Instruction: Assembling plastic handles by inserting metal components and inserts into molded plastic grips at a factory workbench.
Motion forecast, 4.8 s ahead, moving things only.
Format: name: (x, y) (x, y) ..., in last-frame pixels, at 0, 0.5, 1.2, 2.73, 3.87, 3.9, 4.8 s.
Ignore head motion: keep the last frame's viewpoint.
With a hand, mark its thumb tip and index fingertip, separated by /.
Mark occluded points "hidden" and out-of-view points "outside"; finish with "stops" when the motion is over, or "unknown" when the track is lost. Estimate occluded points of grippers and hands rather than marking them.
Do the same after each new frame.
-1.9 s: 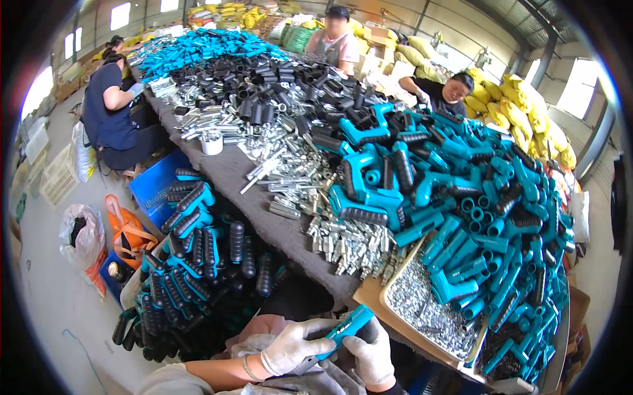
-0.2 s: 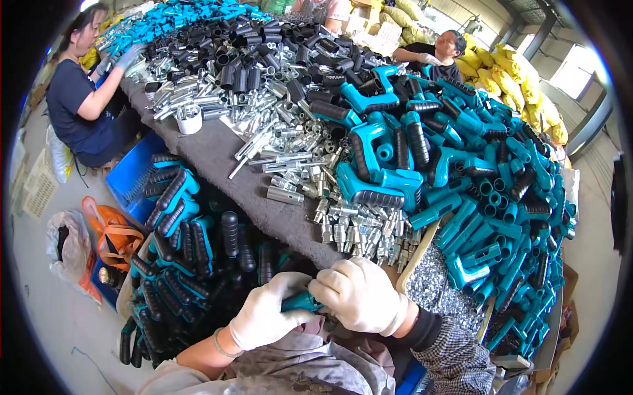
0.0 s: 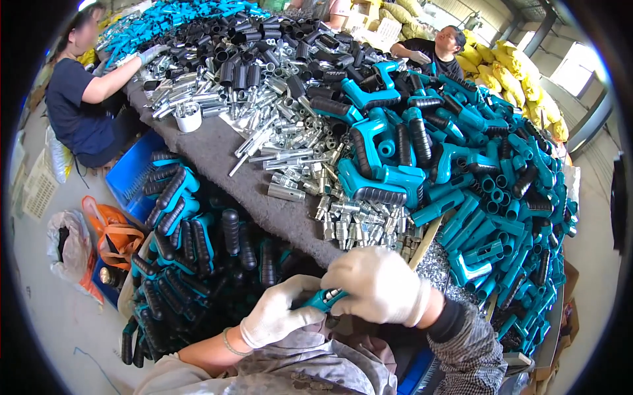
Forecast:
teal plastic barrel tube: (322, 300) (330, 299) (344, 311) (375, 362) (333, 314) (330, 311) (341, 340)
black plastic sleeve: hidden hidden (460, 195) (379, 361) (338, 311) (334, 309) (351, 338)
dark coil spring: hidden hidden hidden hidden (370, 290) (366, 287) (386, 335)
teal pistol handle with black grip: (363, 191) (363, 191) (363, 191) (363, 191) (363, 191) (350, 183) (425, 347)
left hand: (322, 318)/(320, 286) (316, 313)/(324, 297) (336, 321)/(344, 309) (370, 378)/(376, 351) (344, 341)/(335, 296) (338, 338)/(329, 293) (341, 358)/(353, 322)
right hand: (337, 305)/(328, 282) (429, 138)/(425, 130) (468, 203)/(475, 196) (448, 310)/(450, 303) (371, 223)/(365, 199) (366, 206)/(359, 182) (433, 349)/(414, 325)

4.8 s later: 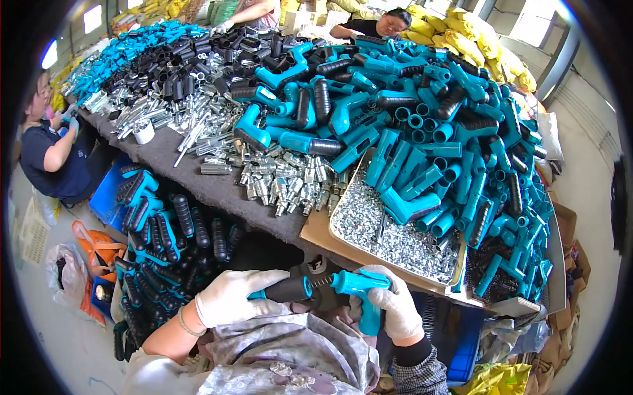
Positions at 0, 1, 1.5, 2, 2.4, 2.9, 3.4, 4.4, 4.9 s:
teal plastic barrel tube: (277, 291) (290, 321) (268, 301) (280, 297) (290, 294) (301, 290) (319, 305) (311, 342) (316, 329)
black plastic sleeve: (288, 289) (308, 320) (281, 298) (280, 312) (292, 324) (316, 313) (326, 327) hidden hidden
teal pistol handle with black grip: (369, 291) (367, 323) (337, 292) (331, 322) (334, 324) (336, 345) (334, 347) (337, 354) (338, 358)
silver metal nozzle fitting: hidden hidden hidden hidden hidden hidden (258, 197) (280, 325) (291, 297)
left hand: (281, 311)/(286, 272) (296, 333)/(301, 315) (285, 314)/(286, 301) (283, 320)/(285, 306) (284, 321)/(285, 312) (271, 215)/(278, 193) (256, 210)/(256, 194) (285, 347)/(310, 331) (240, 183)/(236, 182)
right hand: (374, 291)/(358, 272) (409, 322)/(387, 300) (358, 331)/(357, 312) (368, 324)/(354, 311) (353, 324)/(349, 308) (307, 318)/(305, 304) (309, 311)/(306, 290) (314, 348)/(298, 336) (314, 331)/(303, 326)

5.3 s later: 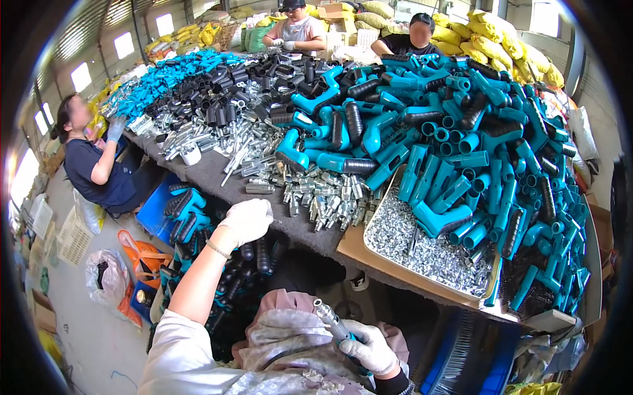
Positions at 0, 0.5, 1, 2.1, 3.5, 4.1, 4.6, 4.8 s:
teal plastic barrel tube: (347, 342) (344, 330) (356, 342) (370, 342) hidden hidden hidden hidden
teal pistol handle with black grip: (364, 369) (384, 359) (404, 347) (424, 344) (404, 329) (380, 328) (356, 325) (349, 327)
silver metal nozzle fitting: (323, 310) (320, 295) (320, 324) (333, 324) hidden hidden hidden hidden
left hand: (268, 217)/(263, 218) (231, 352)/(228, 349) (312, 327)/(324, 315) (325, 330)/(332, 321) (364, 320)/(367, 312) (356, 390)/(364, 392) outside outside
right hand: (339, 345)/(333, 338) (335, 334)/(330, 322) (337, 345)/(338, 324) (349, 344)/(354, 322) (340, 324)/(342, 312) (332, 373)/(323, 344) (328, 352)/(328, 322) (332, 382)/(317, 358)

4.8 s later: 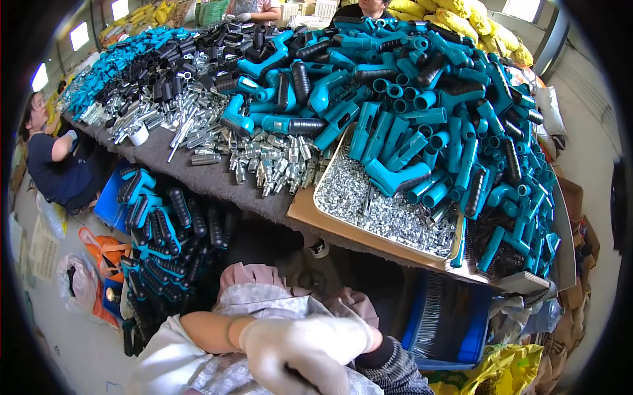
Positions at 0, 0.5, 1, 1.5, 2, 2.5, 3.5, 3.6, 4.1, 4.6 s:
teal plastic barrel tube: hidden hidden (332, 272) (320, 293) hidden hidden hidden (240, 240) hidden hidden
black plastic sleeve: hidden hidden (318, 282) (310, 298) hidden hidden hidden (226, 240) hidden hidden
teal pistol handle with black grip: (308, 300) (301, 302) (296, 303) (298, 302) (319, 294) (323, 282) (263, 260) (191, 237) (85, 273) hidden
left hand: (328, 386)/(349, 385) (361, 349)/(386, 284) (299, 309)/(302, 290) (310, 309)/(310, 290) (321, 301)/(322, 285) (327, 293)/(319, 281) (264, 278)/(261, 255) (188, 268)/(181, 237) (90, 281)/(84, 276) (138, 280)/(124, 274)
right hand: (299, 362)/(279, 337) (309, 315)/(316, 301) (344, 256)/(338, 253) (328, 233)/(323, 231) (307, 234)/(305, 231) (314, 257)/(316, 249) (352, 275)/(349, 268) (359, 277)/(354, 273) (354, 273)/(349, 272) (332, 282)/(326, 281)

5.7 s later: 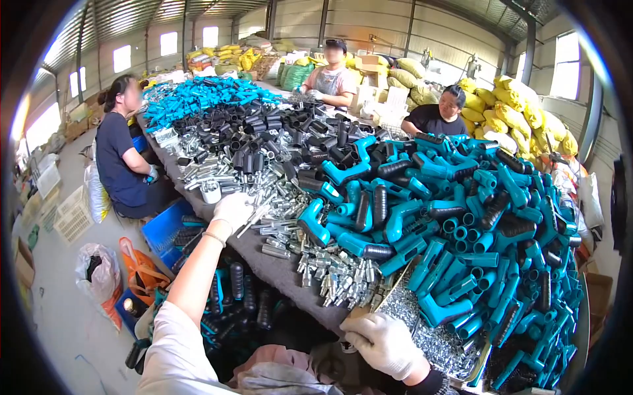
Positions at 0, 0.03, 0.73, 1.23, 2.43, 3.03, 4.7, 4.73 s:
long silver piston rod: hidden hidden (287, 189) (288, 173) (349, 365) hidden hidden hidden
slotted silver metal cylinder: hidden hidden hidden hidden (349, 384) (322, 370) outside outside
left hand: (262, 208)/(256, 205) (260, 207)/(252, 205) (278, 190)/(280, 192) (286, 183)/(277, 180) (356, 391)/(359, 369) (328, 377)/(321, 340) outside outside
right hand: (348, 337)/(345, 328) (345, 335)/(343, 327) (311, 349)/(305, 343) (305, 364)/(300, 356) (344, 394)/(347, 384) (423, 302)/(423, 298) outside outside

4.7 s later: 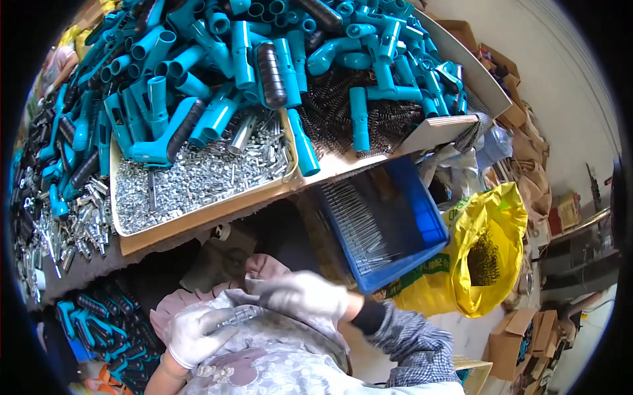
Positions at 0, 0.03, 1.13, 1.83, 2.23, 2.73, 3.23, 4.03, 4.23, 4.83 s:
slotted silver metal cylinder: (233, 318) (238, 315) (207, 306) (204, 268) (183, 284) (178, 298) (174, 298) (174, 300) (180, 303) (192, 325)
thin metal pin: hidden hidden hidden (224, 292) (210, 299) (209, 308) (209, 303) (211, 302) (222, 291) hidden
left hand: (229, 332)/(227, 315) (229, 331)/(227, 315) (211, 319)/(203, 304) (207, 292)/(199, 261) (189, 298)/(185, 275) (185, 321)/(172, 297) (182, 313)/(168, 291) (183, 315)/(170, 295) (189, 320)/(171, 300) (199, 330)/(193, 318)
right hand: (277, 292)/(266, 286) (288, 282)/(278, 276) (368, 251)/(370, 253) (240, 293)/(236, 283) (222, 305)/(215, 296) (217, 314)/(212, 304) (212, 307)/(210, 300) (216, 308)/(213, 301) (233, 286)/(229, 283) (218, 310)/(216, 300)

